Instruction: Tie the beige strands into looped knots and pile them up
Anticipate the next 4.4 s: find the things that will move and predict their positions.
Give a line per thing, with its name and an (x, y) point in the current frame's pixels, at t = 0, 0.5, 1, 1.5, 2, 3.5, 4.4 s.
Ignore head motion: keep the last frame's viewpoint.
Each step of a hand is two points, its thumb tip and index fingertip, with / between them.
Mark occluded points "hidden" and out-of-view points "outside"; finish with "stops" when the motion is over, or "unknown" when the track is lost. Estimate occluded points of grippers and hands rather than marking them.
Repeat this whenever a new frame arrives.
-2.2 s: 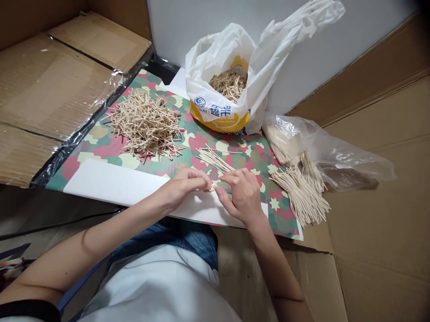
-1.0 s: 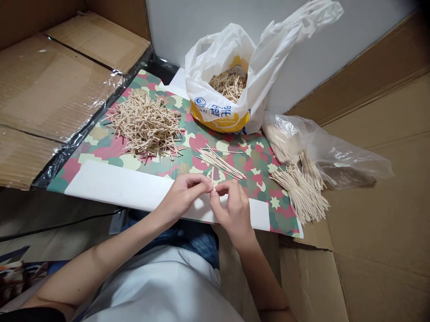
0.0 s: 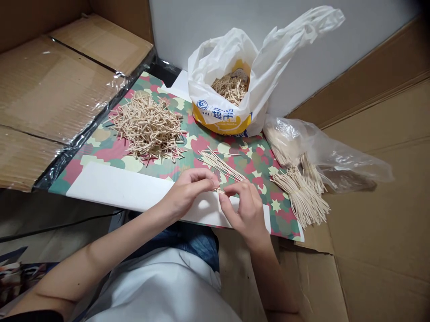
beige strand: (219, 190) (217, 193) (220, 207) (220, 216) (220, 214) (219, 220) (221, 228)
left hand: (219, 183)/(216, 188) (226, 201)/(224, 194) (230, 214)/(220, 206) (223, 219)/(218, 217) (216, 217)/(223, 218) (218, 217)/(217, 213) (222, 227)/(201, 237)
right hand: (223, 193)/(223, 194) (226, 197)/(223, 204) (227, 206)/(227, 212) (223, 216)/(225, 219) (224, 212)/(230, 218) (222, 215)/(227, 216) (224, 230)/(238, 243)

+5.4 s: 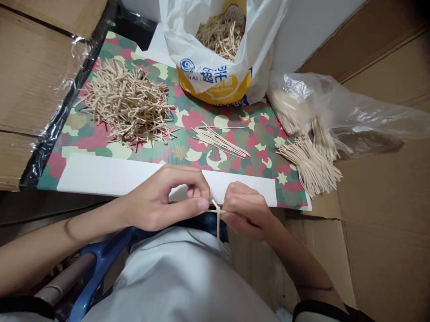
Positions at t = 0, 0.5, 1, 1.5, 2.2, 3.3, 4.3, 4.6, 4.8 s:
beige strand: (218, 211) (216, 200) (216, 201) (215, 192) (217, 206) (216, 234) (145, 183) (121, 166) (121, 166)
left hand: (210, 206)/(210, 211) (209, 197)/(215, 202) (212, 199)/(215, 201) (206, 196)/(211, 191) (209, 208)/(206, 216) (202, 237)/(201, 247) (100, 103)/(80, 68) (107, 140)/(116, 142) (164, 170)/(170, 175)
right hand: (224, 213)/(233, 225) (212, 202)/(220, 211) (219, 197)/(223, 206) (221, 192)/(227, 202) (224, 208)/(235, 221) (231, 238)/(241, 254) (232, 177)/(230, 181) (251, 160)/(250, 168) (233, 138)/(232, 143)

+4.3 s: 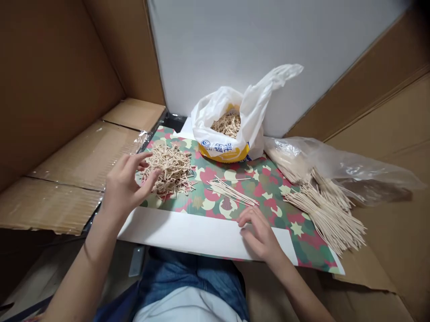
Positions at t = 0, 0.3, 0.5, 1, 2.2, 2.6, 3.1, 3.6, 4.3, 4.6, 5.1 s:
beige strand: (179, 232) (165, 218) (165, 218) (165, 218) hidden hidden hidden hidden hidden hidden hidden
beige strand: (240, 179) (240, 179) hidden hidden (219, 245) (223, 227) (220, 221) (216, 218) (214, 221) (221, 225) (221, 225)
left hand: (158, 175)/(154, 160) (157, 198)/(162, 200) (189, 220)/(194, 225) (210, 243)/(217, 248) (211, 234)/(212, 241) (218, 227)/(217, 234) (219, 223)/(225, 224) (217, 216)/(219, 219) (210, 217)/(211, 217) (212, 220)/(213, 222) (221, 227)/(223, 231)
right hand: (245, 227)/(243, 232) (261, 210)/(260, 218) (243, 189)/(242, 193) (230, 178)/(230, 180) (232, 243)/(236, 250) (230, 231)/(233, 236) (222, 228)/(222, 236) (216, 223)/(213, 229) (220, 227)/(218, 236) (233, 232)/(232, 237) (224, 223)/(221, 229)

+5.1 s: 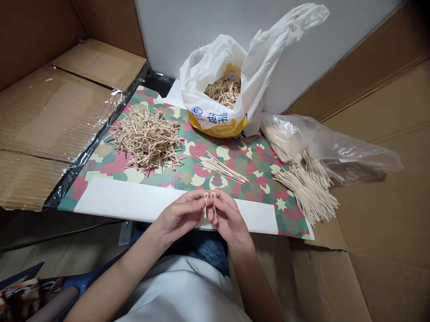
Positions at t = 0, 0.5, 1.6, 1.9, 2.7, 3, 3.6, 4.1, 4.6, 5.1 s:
beige strand: (210, 200) (213, 204) (214, 208) (214, 209) (215, 207) (214, 203) (215, 206) (215, 206) (217, 205) (218, 212)
left hand: (210, 202)/(212, 206) (213, 209)/(215, 214) (213, 212)/(211, 213) (218, 203)/(211, 213) (214, 208)/(213, 211) (214, 205)/(211, 209) (214, 206)/(211, 212) (215, 205)/(211, 211) (218, 203)/(212, 211) (209, 211)/(216, 209)
right hand: (213, 198)/(209, 204) (213, 204)/(213, 211) (211, 211)/(217, 210) (215, 210)/(221, 216) (213, 208)/(220, 211) (216, 205)/(218, 209) (218, 209)/(216, 207) (221, 206)/(220, 198) (220, 208)/(218, 211) (220, 209)/(222, 215)

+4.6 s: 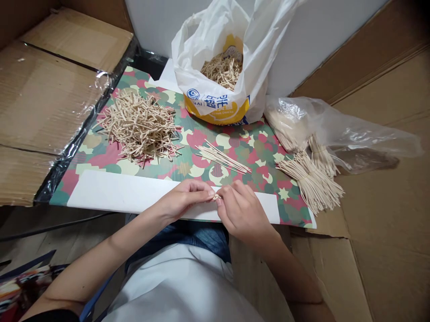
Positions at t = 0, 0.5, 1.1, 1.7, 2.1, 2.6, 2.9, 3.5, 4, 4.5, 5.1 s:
beige strand: (216, 197) (217, 204) (210, 218) (211, 209) (212, 205) (212, 204) (211, 206) (213, 205) (211, 208) (211, 213) (214, 225)
left hand: (217, 195)/(211, 203) (208, 204)/(215, 202) (202, 215)/(206, 219) (204, 208)/(204, 212) (206, 203)/(206, 208) (212, 200)/(207, 208) (209, 203)/(208, 210) (206, 203)/(207, 209) (203, 205)/(206, 211) (206, 210)/(206, 216) (220, 222)/(202, 233)
right hand: (220, 199)/(218, 203) (219, 201)/(222, 207) (212, 216)/(218, 219) (218, 207)/(219, 213) (213, 206)/(218, 203) (216, 203)/(220, 213) (216, 206)/(222, 212) (213, 206)/(213, 209) (216, 205)/(216, 217) (215, 211)/(219, 224) (220, 223)/(226, 235)

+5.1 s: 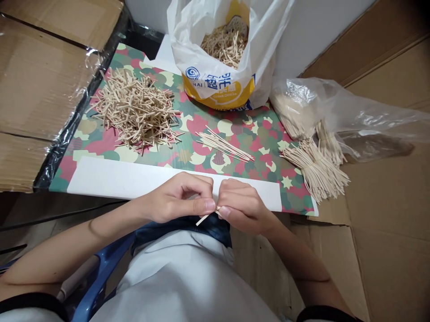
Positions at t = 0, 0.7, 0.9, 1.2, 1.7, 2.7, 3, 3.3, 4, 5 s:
beige strand: (215, 210) (216, 214) (217, 215) (216, 211) (213, 203) (197, 182) (183, 172) (153, 136) hidden hidden
left hand: (221, 207)/(203, 218) (217, 206)/(198, 226) (217, 207)/(199, 227) (210, 204)/(211, 212) (208, 201)/(211, 207) (193, 180)/(195, 182) (181, 173)/(182, 172) (142, 137)/(143, 132) (139, 147)/(145, 153) (224, 175)/(220, 181)
right hand: (221, 208)/(227, 221) (228, 211)/(240, 227) (229, 213)/(240, 230) (223, 211)/(227, 224) (212, 205)/(216, 211) (227, 179)/(224, 184) (226, 179)/(223, 184) (227, 179)/(224, 185) (230, 137)/(233, 142) (229, 173)/(235, 175)

